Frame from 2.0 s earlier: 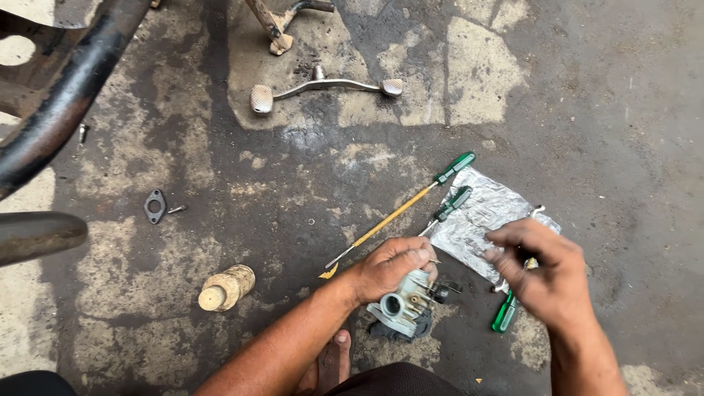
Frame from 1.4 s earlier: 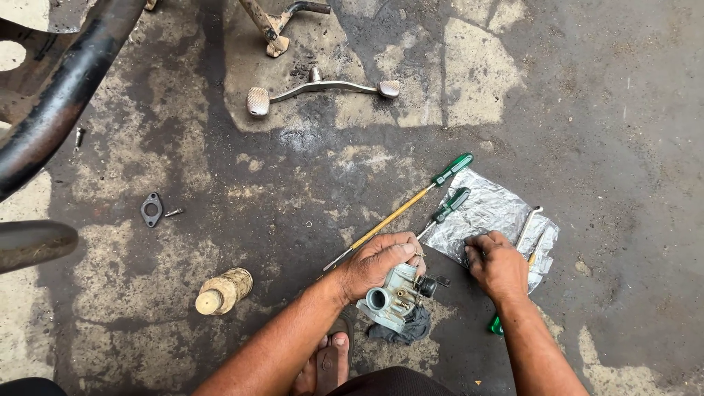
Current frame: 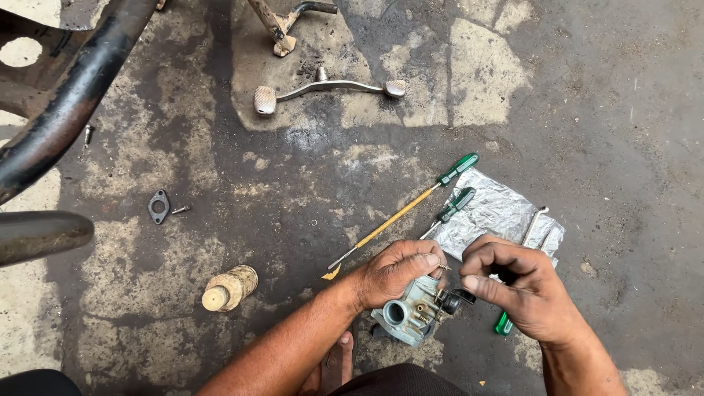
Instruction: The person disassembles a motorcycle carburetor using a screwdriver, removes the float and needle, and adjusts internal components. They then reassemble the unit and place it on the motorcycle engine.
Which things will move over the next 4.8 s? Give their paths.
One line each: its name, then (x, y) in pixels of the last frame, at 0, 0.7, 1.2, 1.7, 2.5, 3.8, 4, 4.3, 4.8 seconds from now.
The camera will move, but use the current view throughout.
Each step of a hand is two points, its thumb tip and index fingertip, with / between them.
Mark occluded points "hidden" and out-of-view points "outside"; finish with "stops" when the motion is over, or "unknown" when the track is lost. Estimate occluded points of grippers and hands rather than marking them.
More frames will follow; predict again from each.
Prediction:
right hand: (468, 286)/(466, 279) (460, 280)/(460, 278) (462, 279)/(459, 277) (457, 272)/(456, 268) (453, 268)/(457, 260) stops

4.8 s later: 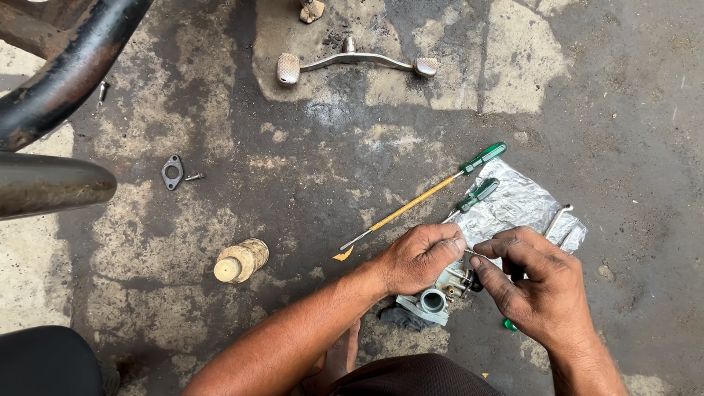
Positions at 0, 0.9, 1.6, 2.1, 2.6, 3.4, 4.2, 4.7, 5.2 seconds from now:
grey metal carburetor: (438, 295) (439, 295) (440, 227) (445, 227) (441, 217) (446, 210) stops
small brass adjustment screw: (468, 250) (464, 252) (508, 229) (490, 234) (486, 235) (470, 227) (467, 227) (462, 229) (458, 231)
left hand: (460, 246)/(461, 260) (460, 249)/(462, 260) (427, 202)/(431, 190) (431, 206)/(434, 203) (429, 191)/(426, 194) (439, 192)/(415, 185) (447, 197)/(417, 177) (451, 199)/(418, 177) (455, 203)/(416, 179)
right hand: (477, 265)/(481, 252) (466, 258)/(471, 245) (520, 233)/(513, 218) (494, 241)/(494, 225) (497, 241)/(502, 225) (467, 237)/(480, 226) (467, 232)/(482, 225) (463, 238)/(473, 224) (464, 239)/(471, 226)

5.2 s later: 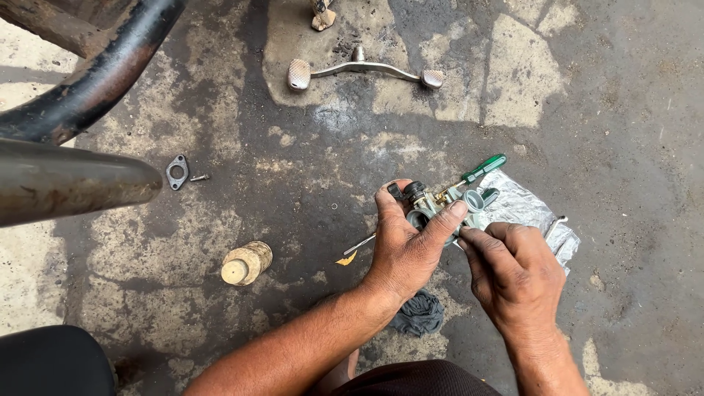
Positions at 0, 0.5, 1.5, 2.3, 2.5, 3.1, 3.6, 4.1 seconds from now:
grey metal carburetor: (444, 212) (442, 216) (453, 225) (446, 209) (442, 208) (439, 205) (456, 213) (458, 217)
large green-handled screwdriver with yellow shaft: (554, 267) (554, 267) hidden (533, 297) (532, 293) (550, 309) stops
left hand: (458, 209)/(418, 187) (454, 209)/(423, 194) (467, 236)/(447, 213) (455, 222)/(445, 183) (450, 216)/(440, 182) (462, 217)/(441, 181) (479, 233)/(460, 203) (485, 243)/(469, 207)
right hand: (465, 246)/(472, 232) (459, 256)/(470, 239) (465, 262)/(482, 251) (524, 300)/(552, 298) (516, 303)/(548, 300) (594, 346)/(607, 333) (577, 326)/(587, 348) (579, 327)/(590, 355)

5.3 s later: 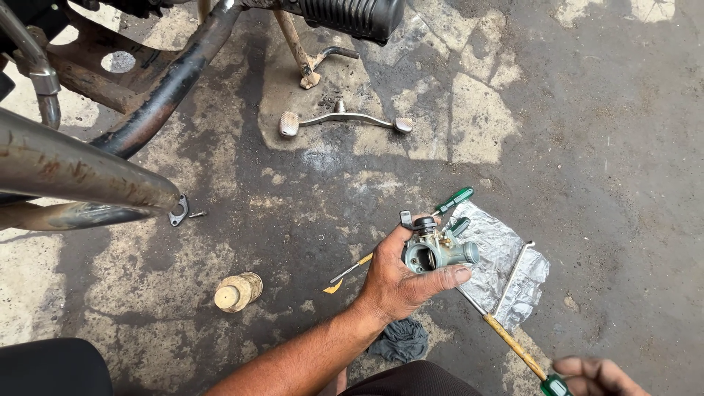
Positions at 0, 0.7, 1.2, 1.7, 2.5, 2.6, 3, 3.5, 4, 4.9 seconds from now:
grey metal carburetor: (436, 249) (439, 252) (438, 253) (433, 254) (425, 248) (427, 252) (435, 255) (437, 255) (432, 260) (429, 274)
large green-handled screwdriver with yellow shaft: (521, 352) (528, 348) (532, 348) (517, 356) (501, 365) (509, 354) (492, 361) (491, 373) (479, 367) (483, 379)
left hand: (464, 274)/(444, 229) (465, 280)/(445, 231) (464, 281)/(444, 231) (457, 279)/(437, 228) (450, 279)/(430, 225) (452, 284)/(429, 228) (456, 283)/(434, 227) (457, 279)/(434, 226) (453, 286)/(430, 229) (444, 295)/(426, 243)
right hand: (577, 376)/(563, 371) (564, 383)/(570, 373) (560, 386)/(561, 367) (571, 368)/(558, 369) (551, 395)/(549, 373) (531, 392)/(525, 357) outside/(535, 379) outside/(535, 376) outside/(514, 387) outside/(502, 385)

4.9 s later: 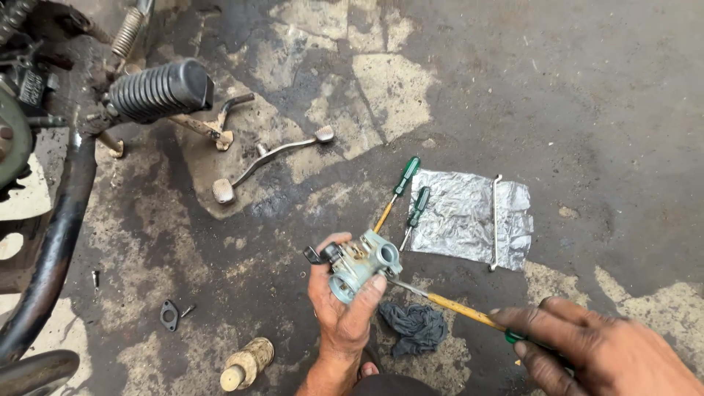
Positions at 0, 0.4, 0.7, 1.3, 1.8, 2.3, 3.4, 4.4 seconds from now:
large green-handled screwdriver with yellow shaft: (480, 317) (468, 316) (468, 322) (466, 332) (467, 338) (462, 341) (480, 323) (478, 314)
left hand: (377, 278)/(347, 235) (368, 280)/(339, 233) (369, 287)/(346, 239) (362, 282)/(331, 235) (359, 285)/(332, 234) (360, 286)/(334, 235) (367, 281)/(345, 235) (367, 276)/(343, 235)
right hand: (529, 355)/(500, 313) (532, 381)/(497, 333) (525, 379)/(490, 338) (512, 369)/(491, 339) (518, 365)/(496, 346) (508, 375)/(483, 351) (529, 371)/(504, 324) (533, 367)/(499, 328)

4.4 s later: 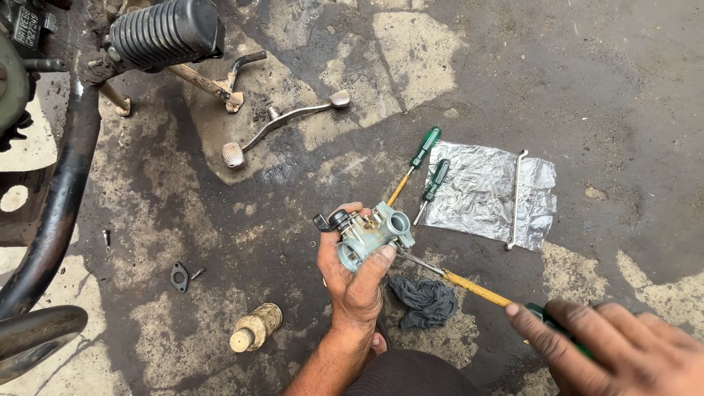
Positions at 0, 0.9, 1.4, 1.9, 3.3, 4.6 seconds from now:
grey metal carburetor: (367, 234) (368, 233) (365, 231) (364, 231) (364, 232) (275, 247)
large green-handled screwdriver with yellow shaft: (495, 298) (494, 298) (499, 298) (504, 295) (501, 291) (441, 288)
left hand: (383, 253)/(359, 208) (385, 250)/(360, 207) (385, 249)/(358, 206) (382, 249)/(357, 205) (381, 251)/(356, 206) (270, 260)/(255, 218)
right hand: (549, 357)/(516, 315) (550, 353)/(520, 315) (560, 330)/(542, 308) (567, 330)/(552, 297) (564, 344)/(523, 316) (448, 315)/(447, 285)

